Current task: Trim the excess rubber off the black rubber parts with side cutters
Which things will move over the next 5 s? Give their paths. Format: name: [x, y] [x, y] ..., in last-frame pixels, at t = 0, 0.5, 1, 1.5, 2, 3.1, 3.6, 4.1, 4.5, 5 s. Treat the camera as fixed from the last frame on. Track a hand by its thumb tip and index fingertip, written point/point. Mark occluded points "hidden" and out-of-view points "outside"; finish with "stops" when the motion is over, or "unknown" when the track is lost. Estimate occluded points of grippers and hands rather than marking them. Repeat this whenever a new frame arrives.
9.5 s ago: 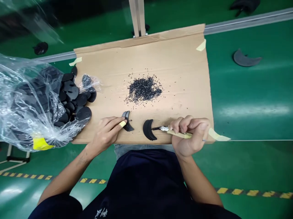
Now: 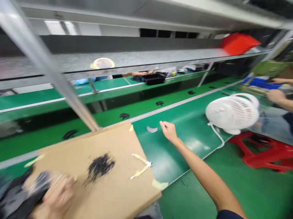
black curved rubber part with stem: [70, 134] [70, 134] [68, 126] [60, 124] [103, 154] [108, 155] [107, 158] [109, 158] [105, 153] [105, 140]
black rubber disc: hidden hidden hidden hidden hidden hidden hidden hidden [16, 199] [95, 149]
right hand: [158, 124]/[160, 131] [121, 133]/[130, 138] [119, 137]/[125, 139] [139, 159]/[130, 154] [94, 161]/[97, 157] [103, 157]/[103, 159] [101, 153]/[107, 162] unknown

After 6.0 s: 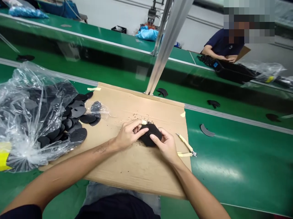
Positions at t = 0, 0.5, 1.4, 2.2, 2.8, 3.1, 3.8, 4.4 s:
black curved rubber part with stem: [156, 135] [156, 136] [154, 139] [154, 137] [154, 138] [153, 138] [151, 138] [150, 138]
black rubber disc: [149, 135] [149, 137] [149, 138] [149, 136] [149, 137] [148, 137] [153, 132] [148, 128]
left hand: [147, 128]/[143, 130] [148, 131]/[146, 127] [149, 132]/[152, 127] [147, 131]/[150, 126] [148, 134]/[153, 126] [147, 134]/[153, 125] [147, 140]/[152, 117] [145, 128]/[148, 119]
right hand: [149, 134]/[151, 135] [150, 133]/[152, 135] [150, 135]/[151, 137] [160, 129]/[150, 135] [154, 133]/[151, 137] [151, 133]/[150, 135] [156, 131]/[153, 130] [151, 136]/[150, 132]

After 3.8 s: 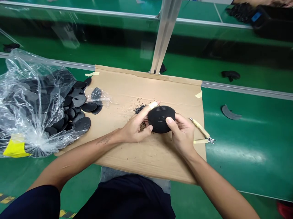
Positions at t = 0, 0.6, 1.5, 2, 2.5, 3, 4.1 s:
black curved rubber part with stem: [160, 125] [158, 125] [163, 163] hidden hidden hidden hidden
black rubber disc: [161, 119] [154, 114] hidden hidden hidden hidden hidden
left hand: [154, 127]/[160, 100] [151, 114]/[155, 102] [99, 126]/[103, 116] unknown
right hand: [165, 116]/[161, 116] [158, 123]/[158, 119] [162, 186]/[176, 118] unknown

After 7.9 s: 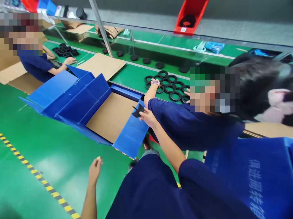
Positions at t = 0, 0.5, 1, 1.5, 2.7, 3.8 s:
black curved rubber part with stem: [139, 111] [140, 93] [134, 95] [131, 99] [134, 100] [150, 93]
left hand: [107, 145]/[106, 147] [167, 77]/[163, 82] [130, 109]/[129, 111] [133, 96]/[128, 98] [136, 96]/[132, 98] [135, 97]/[132, 100]
right hand: [138, 111]/[140, 110] [141, 93]/[141, 93] [136, 96]/[136, 95] [137, 103]/[139, 106] unknown

